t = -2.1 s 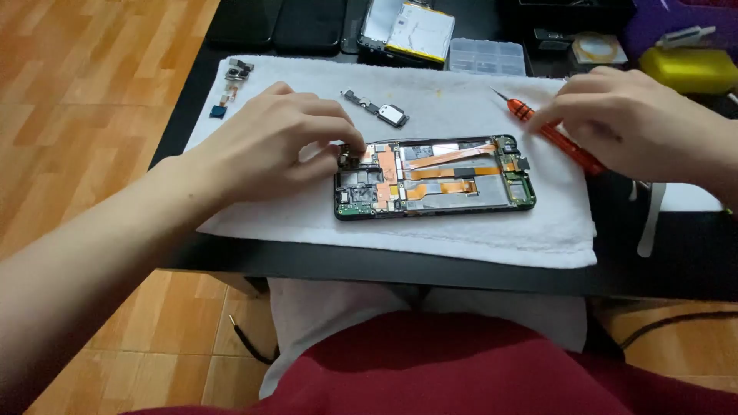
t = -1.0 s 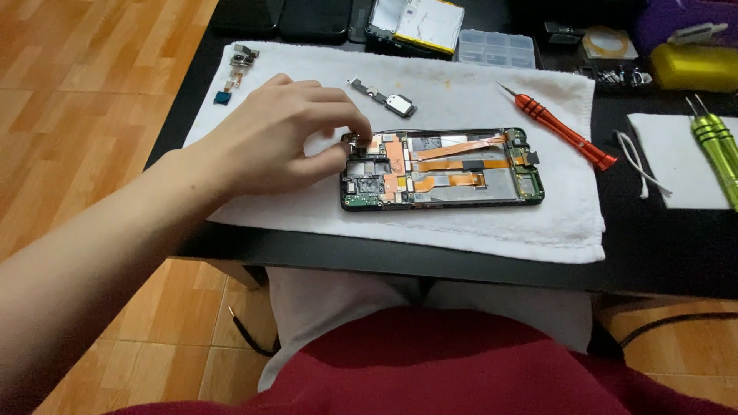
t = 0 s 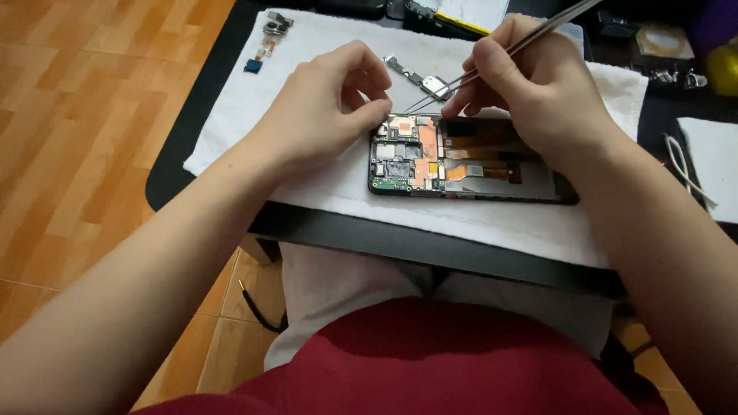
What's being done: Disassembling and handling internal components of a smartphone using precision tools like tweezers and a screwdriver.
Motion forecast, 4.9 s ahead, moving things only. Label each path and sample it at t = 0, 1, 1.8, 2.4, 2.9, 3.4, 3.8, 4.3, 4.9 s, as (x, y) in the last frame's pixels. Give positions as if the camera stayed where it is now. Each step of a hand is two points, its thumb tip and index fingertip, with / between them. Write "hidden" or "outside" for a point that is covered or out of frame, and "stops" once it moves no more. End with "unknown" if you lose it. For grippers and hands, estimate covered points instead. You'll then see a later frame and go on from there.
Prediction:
metal tweezers: (510, 52) (514, 53) (511, 55) (524, 57) (515, 62) (521, 58) (539, 56) stops
left hand: (385, 104)/(384, 92) (389, 106)/(386, 100) (389, 106)/(387, 100) (404, 113)/(408, 117) (407, 118)/(410, 117) (410, 116)/(413, 114) (409, 112)/(428, 127) (415, 116)/(434, 127) (415, 114)/(429, 118)
right hand: (477, 41)/(473, 69) (483, 42)/(482, 69) (481, 48)/(480, 68) (504, 37)/(506, 55) (482, 49)/(485, 74) (487, 51)/(491, 72) (509, 49)/(513, 68) (518, 49)/(519, 66) (511, 47)/(509, 62)

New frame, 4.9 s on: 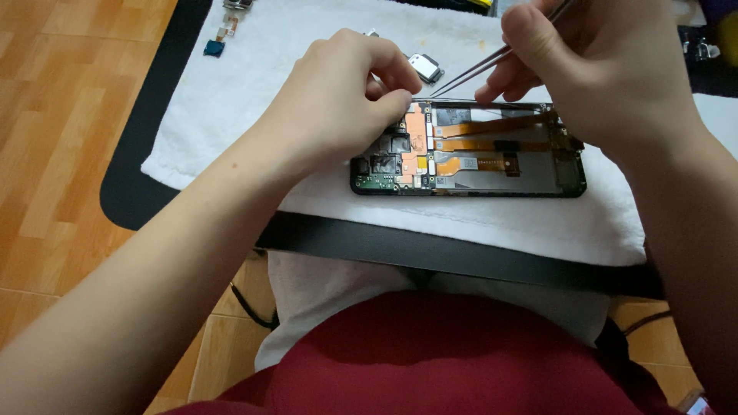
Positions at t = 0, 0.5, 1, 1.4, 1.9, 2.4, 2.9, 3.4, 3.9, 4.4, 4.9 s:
metal tweezers: (544, 23) (545, 27) (559, 25) (587, 20) (615, 21) (645, 27) (676, 31) (694, 34) (702, 41) (711, 44) (716, 58)
left hand: (401, 94)/(417, 99) (403, 100)/(422, 112) (416, 102)/(424, 107) (427, 103)/(434, 109) (453, 101)/(462, 110) (484, 100)/(491, 111) (507, 99)/(516, 113) (512, 94)/(526, 114) (511, 99)/(529, 115) (514, 99)/(535, 114) (513, 98)/(536, 113)
right hand: (510, 12)/(506, 31) (506, 18)/(511, 38) (518, 19)/(520, 46) (542, 15)/(545, 41) (570, 19)/(576, 45) (611, 20)/(603, 38) (637, 24)/(628, 37) (657, 26)/(645, 48) (658, 31)/(650, 49) (662, 33)/(654, 54) (663, 45)/(668, 61)

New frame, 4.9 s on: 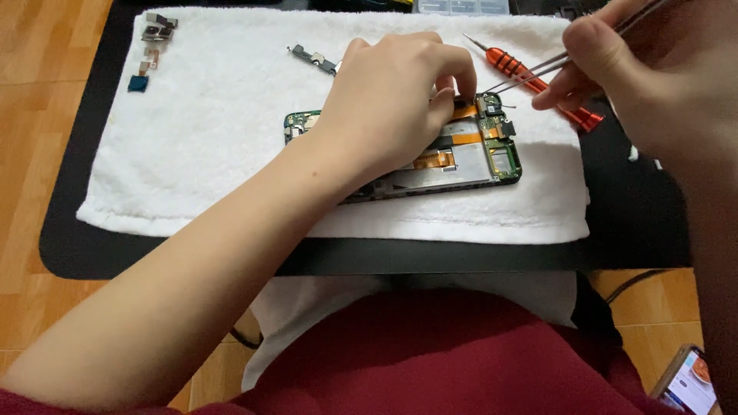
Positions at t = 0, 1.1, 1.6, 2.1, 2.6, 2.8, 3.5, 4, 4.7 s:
metal tweezers: (618, 29) (641, 61) (645, 61) (640, 64) (633, 89) (630, 89) (642, 79) (638, 83) (644, 91)
orange ribbon cable: (460, 113) (460, 113) (447, 117) (439, 123) (444, 121) (446, 119) (435, 123) (443, 119) (452, 120)
left hand: (440, 92)/(466, 103) (445, 92)/(468, 105) (453, 102)/(464, 105) (453, 97)/(465, 108) (472, 108)/(454, 110) (470, 118)/(449, 110) (471, 113)/(449, 114) (471, 119)/(459, 121) (461, 120)/(451, 101)
right hand: (567, 22)/(577, 36) (577, 47)/(598, 62) (578, 47)/(600, 65) (590, 43)/(602, 66) (559, 76)/(573, 100) (558, 78)/(573, 98) (579, 58)/(601, 80) (565, 62)/(586, 87) (568, 72)/(588, 93)

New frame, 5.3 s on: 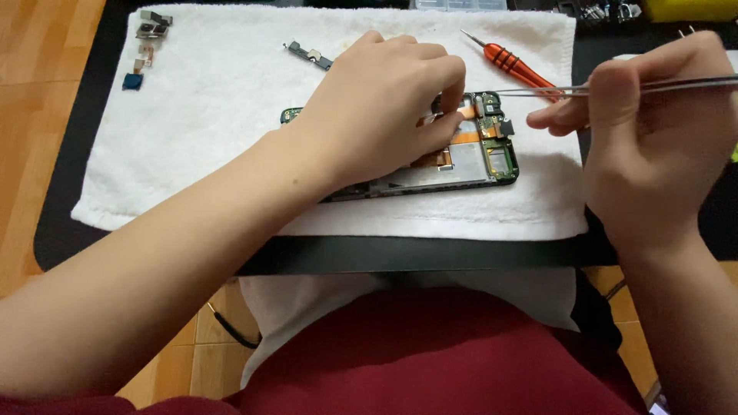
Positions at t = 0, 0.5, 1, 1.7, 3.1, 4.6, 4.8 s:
metal tweezers: (643, 86) (650, 81) (672, 75) (705, 81) (714, 77) (733, 74) (730, 69)
opened smartphone: (398, 148) (392, 138) (395, 127) (395, 128) (400, 125) stops
orange ribbon cable: (465, 113) (453, 97) (426, 60) (456, 68) (458, 71) stops
left hand: (451, 109)/(440, 113) (467, 92)/(470, 90) (436, 55)/(476, 10) (480, 95)/(474, 89) (479, 93)/(475, 87) stops
right hand: (610, 60)/(617, 75) (569, 65)/(587, 90) (588, 59)/(599, 84) (588, 77)/(596, 99) (586, 77)/(601, 97) (601, 73)/(608, 93) (590, 73)/(602, 95)

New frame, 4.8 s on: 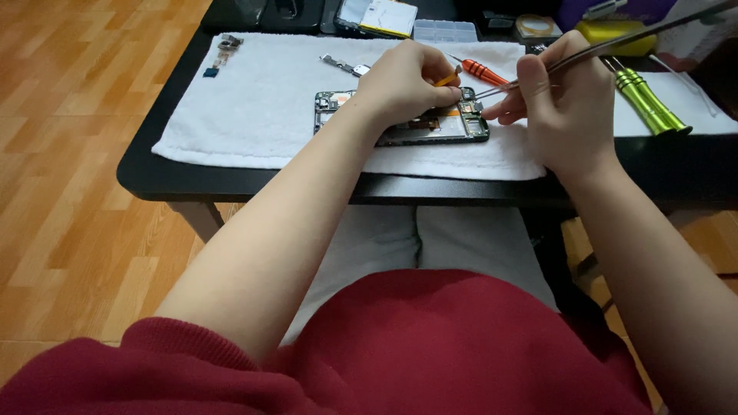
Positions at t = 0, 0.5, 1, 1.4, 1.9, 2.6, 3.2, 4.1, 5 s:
metal tweezers: (597, 48) (597, 48) (595, 49) (596, 48) (597, 49) (595, 49) (562, 50) (594, 59) (600, 64)
right hand: (518, 56)/(532, 78) (521, 56)/(533, 76) (520, 55)/(532, 76) (524, 54)/(535, 78) (521, 58)/(532, 73) (519, 57)/(531, 75) (506, 54)/(524, 75) (539, 54)/(546, 74) (532, 59)/(536, 79)

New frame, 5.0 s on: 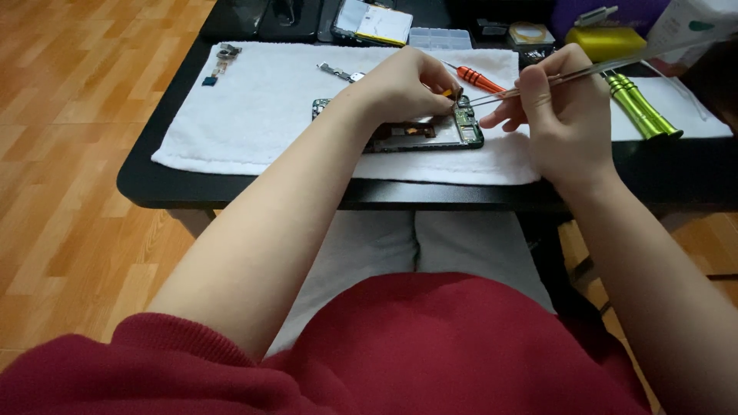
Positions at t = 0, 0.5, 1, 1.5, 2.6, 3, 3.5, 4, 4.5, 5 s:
metal tweezers: (588, 71) (596, 87) (534, 115) (555, 103) (579, 77) stops
right hand: (523, 66)/(527, 85) (558, 55)/(535, 69) (499, 74)/(497, 109) (534, 59)/(519, 59) (537, 75)/(521, 92) stops

